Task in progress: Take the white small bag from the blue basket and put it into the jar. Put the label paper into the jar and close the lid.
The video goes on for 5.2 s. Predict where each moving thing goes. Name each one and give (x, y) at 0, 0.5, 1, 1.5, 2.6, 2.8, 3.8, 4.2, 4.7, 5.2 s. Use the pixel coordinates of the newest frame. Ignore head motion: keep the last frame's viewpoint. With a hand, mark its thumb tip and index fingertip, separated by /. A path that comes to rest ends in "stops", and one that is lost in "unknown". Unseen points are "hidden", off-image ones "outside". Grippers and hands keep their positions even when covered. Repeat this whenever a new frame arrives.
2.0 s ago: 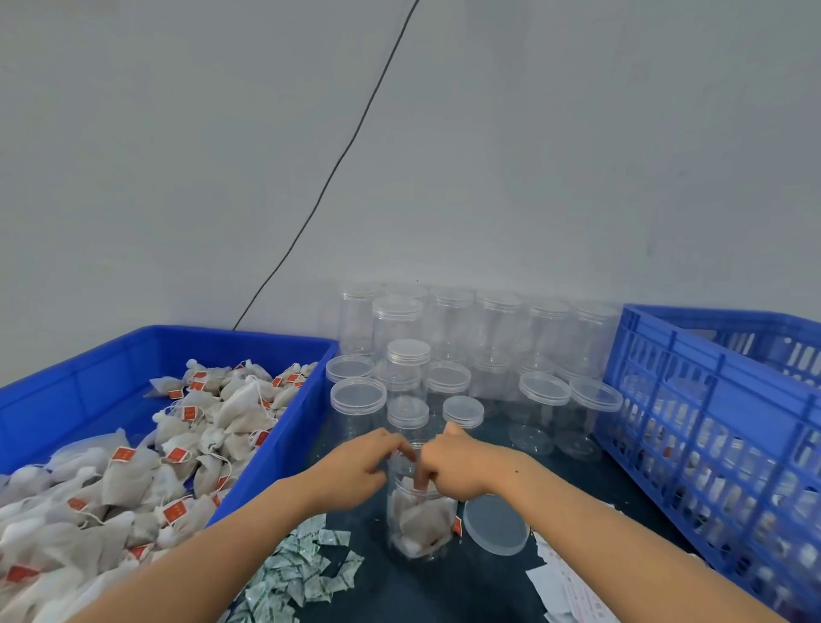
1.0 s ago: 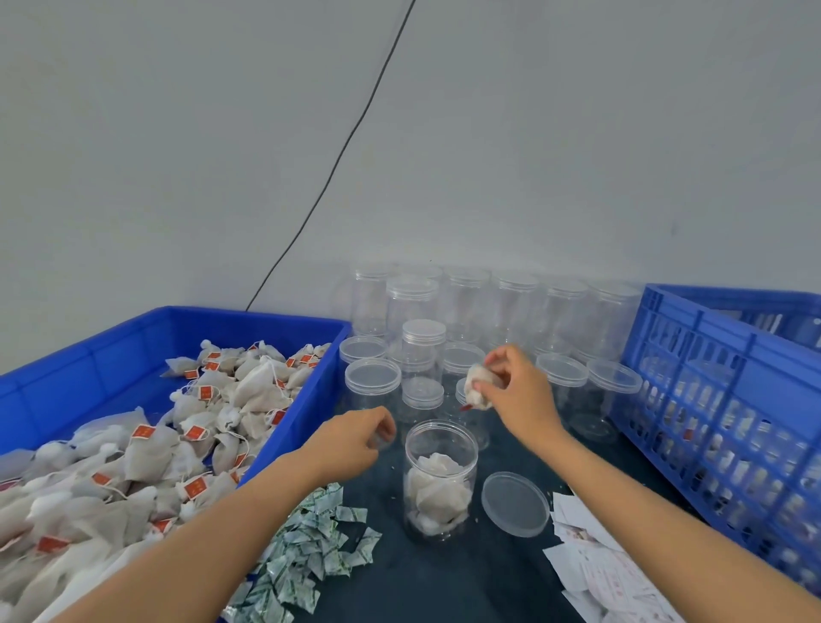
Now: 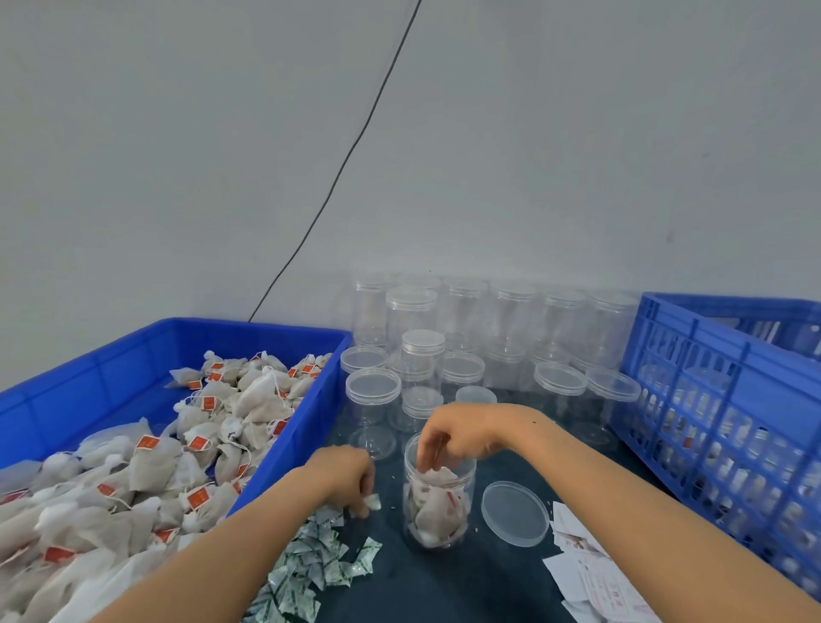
clear plastic jar: (437, 495) (437, 495) (437, 495) (437, 495) (441, 490) (439, 490) (439, 479) (439, 475) (439, 474) (447, 469)
clear round jar lid: (514, 513) (514, 513) (514, 513) (514, 513) (514, 513) (514, 513) (514, 513) (514, 513) (509, 509) (491, 450)
small green desiccant packet: (372, 502) (431, 424) (437, 467) (437, 467) (441, 476) (440, 476) hidden hidden hidden hidden
white paper label: hidden hidden hidden hidden (575, 494) (571, 494) (443, 475) (439, 473) (439, 472) (451, 475)
left hand: (366, 511)/(364, 492) (426, 433)/(437, 433) (407, 429)/(427, 435) (445, 453)/(437, 399) (454, 513)/(431, 412) (454, 514)/(430, 427) (450, 513)/(440, 425) (451, 511)/(439, 422) (450, 509)/(440, 429) (450, 516)/(451, 419)
right hand: (461, 442)/(421, 465) (429, 425)/(430, 420) (441, 453)/(433, 452) (585, 487)/(581, 481) (563, 502)/(584, 483) (584, 501)/(583, 479) (453, 445)/(449, 448) (448, 415)/(445, 414) (492, 546)/(501, 460) (469, 493)/(468, 387)

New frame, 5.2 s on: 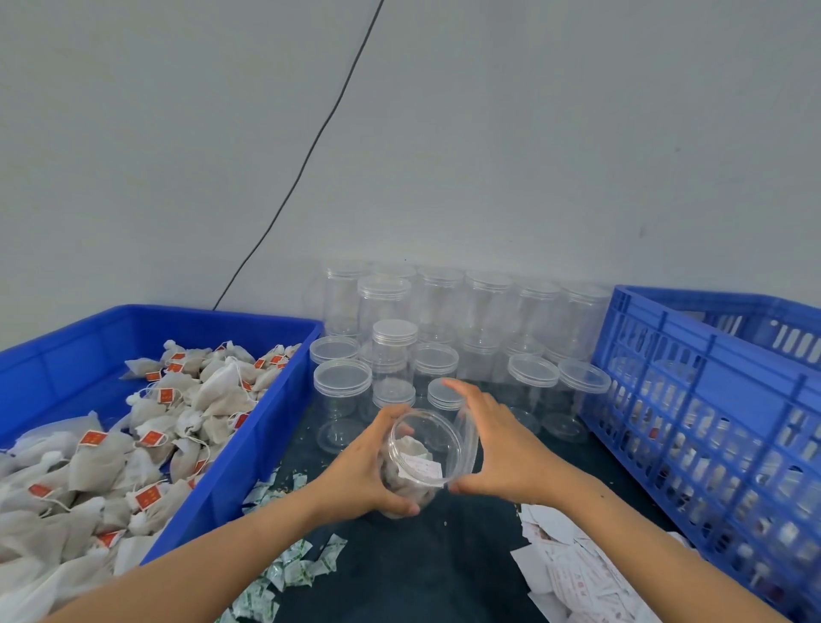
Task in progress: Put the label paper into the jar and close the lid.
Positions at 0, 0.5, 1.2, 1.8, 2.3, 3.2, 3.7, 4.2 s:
clear plastic jar: (416, 462) (404, 431) (398, 407) (394, 415) (390, 407) (401, 417) (411, 383) (546, 329)
clear round jar lid: (459, 443) (432, 403) (432, 379) (423, 390) (428, 379) (435, 393) (464, 345) (608, 271)
left hand: (418, 511)/(421, 411) (421, 477)/(418, 384) (372, 378)/(408, 426) (371, 383)/(407, 435) (360, 371)/(410, 406) (381, 385)/(412, 429) (372, 360)/(419, 396) (500, 328)/(530, 353)
right hand: (438, 488)/(439, 379) (402, 423)/(417, 347) (419, 379)/(426, 318) (408, 390)/(399, 335) (414, 373)/(411, 339) (420, 382)/(414, 349) (425, 349)/(434, 297) (557, 298)/(595, 263)

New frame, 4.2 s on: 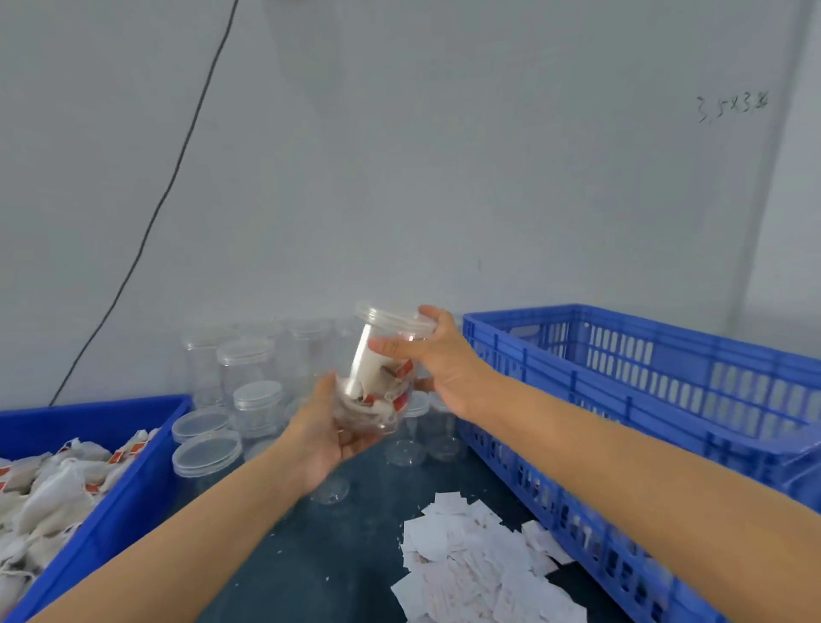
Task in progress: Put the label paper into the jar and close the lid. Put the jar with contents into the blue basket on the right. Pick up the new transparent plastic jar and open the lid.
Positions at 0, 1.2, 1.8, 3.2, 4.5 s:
clear plastic jar: (381, 370) (563, 368) (543, 376) hidden hidden
clear round jar lid: (396, 320) (564, 354) hidden hidden hidden
clear plastic jar: (407, 434) hidden hidden (405, 427) (319, 527)
clear round jar lid: (412, 403) hidden hidden (405, 401) (321, 482)
left hand: (342, 376)/(374, 393) (556, 347)/(551, 355) (547, 335)/(557, 342) (408, 432)/(379, 400) (369, 544)/(324, 489)
right hand: (369, 346)/(410, 307) (558, 381)/(583, 345) (569, 390)/(572, 382) (424, 395)/(421, 382) (295, 490)/(337, 458)

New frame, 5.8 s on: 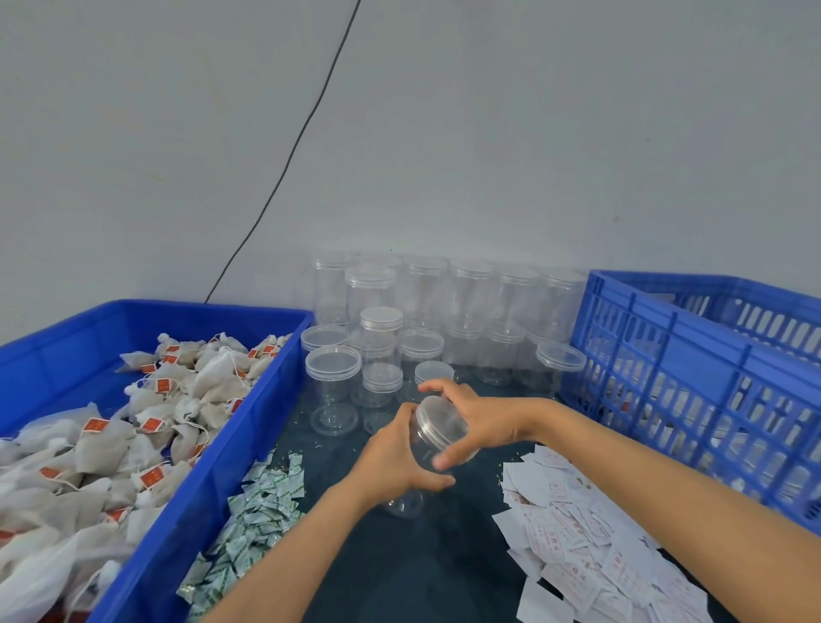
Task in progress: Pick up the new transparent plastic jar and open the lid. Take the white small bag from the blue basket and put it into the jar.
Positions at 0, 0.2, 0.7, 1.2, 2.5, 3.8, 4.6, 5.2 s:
clear plastic jar: (418, 465) (419, 462) (418, 460) (392, 464) (381, 457) stops
clear round jar lid: (445, 425) (454, 429) (463, 407) (451, 473) hidden (449, 475) stops
bunch of white tea bags: hidden hidden hidden hidden hidden (52, 470) (124, 425) (62, 390)
left hand: (454, 482)/(433, 420) (458, 482)/(438, 416) (451, 478)/(428, 419) (412, 484)/(395, 425) (146, 482)/(154, 471) (74, 505)/(83, 476) (156, 443)/(158, 389) (79, 381)/(57, 366)
right hand: (429, 456)/(420, 389) (433, 451)/(423, 394) (461, 446)/(428, 384) (442, 502)/(468, 459) (204, 418)/(167, 418) (122, 416)/(122, 398) (138, 372)/(94, 408) (25, 578)/(15, 552)

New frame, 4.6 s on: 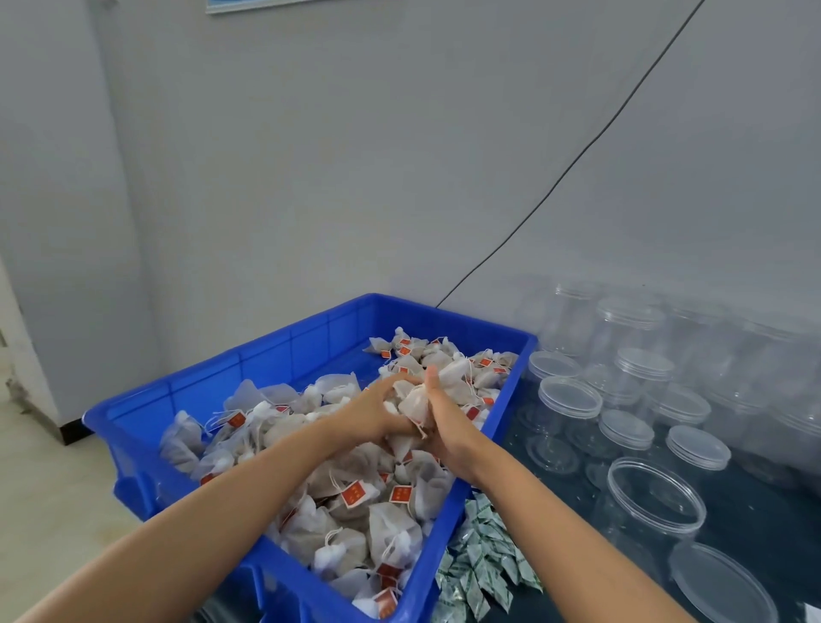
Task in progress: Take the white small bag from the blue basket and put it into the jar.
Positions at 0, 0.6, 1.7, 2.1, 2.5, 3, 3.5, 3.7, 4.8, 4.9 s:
bunch of white tea bags: (408, 406) (366, 363) (360, 366) (370, 367) (551, 385) (631, 375) (631, 397) (635, 399) (611, 409) (611, 410)
white tea bag: hidden hidden hidden (420, 399) (625, 407) (678, 433) (642, 464) (607, 536) stops
left hand: (428, 430)/(429, 382) (379, 360)/(363, 343) (375, 364)/(362, 346) (386, 366)/(382, 347) (570, 386)/(568, 376) (654, 377)/(631, 354) (651, 403)/(641, 379) (660, 408)/(646, 378) (635, 412)/(632, 390) (630, 408)/(630, 391)
right hand: (427, 365)/(392, 386) (344, 507)/(337, 482) (341, 482)/(332, 448) (416, 396)/(419, 393) (652, 376)/(616, 377) (703, 407)/(686, 405) (667, 448)/(672, 436) (684, 440)/(679, 412) (685, 411)/(700, 418) (673, 422)/(692, 425)

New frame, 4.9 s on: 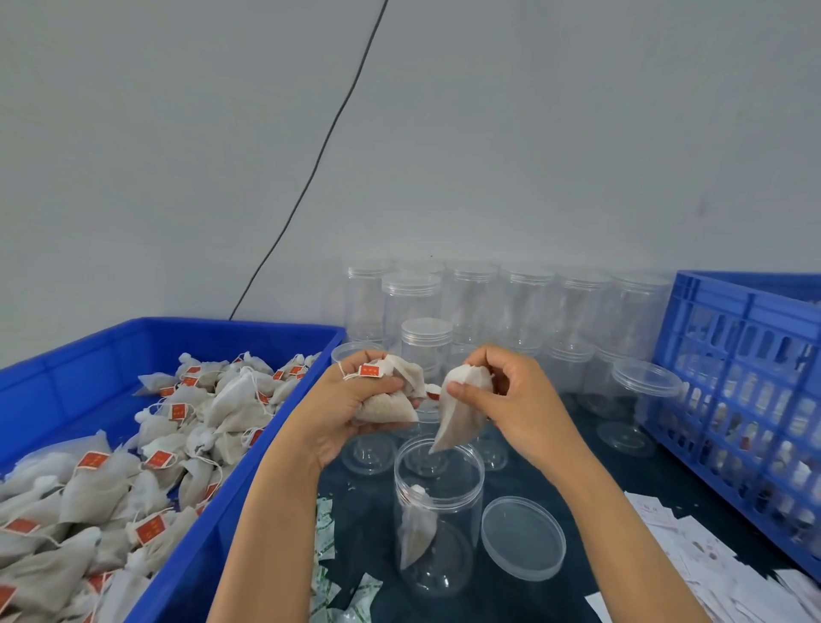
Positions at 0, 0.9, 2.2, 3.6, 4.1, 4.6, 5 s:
bunch of white tea bags: (387, 389) (382, 371) (393, 385) hidden hidden hidden hidden
white tea bag: (462, 406) (451, 555) stops
white tea bag: hidden (419, 368) (431, 505) hidden hidden hidden hidden
white tea bag: hidden hidden (468, 392) (440, 525) stops
white tea bag: hidden hidden hidden (430, 483) (427, 478) (418, 491) (418, 505)
left hand: (404, 381)/(405, 363) (393, 354)/(393, 348) (410, 419)/(413, 370) (429, 444)/(431, 420) (380, 423)/(382, 413) (328, 512)/(357, 483) (336, 516)/(340, 493)
right hand: (443, 384)/(458, 382) (433, 403)/(444, 379) (448, 380)/(463, 379) (438, 457)/(439, 444) (422, 425)/(408, 430) (434, 434)/(415, 445) (434, 469)/(425, 484)

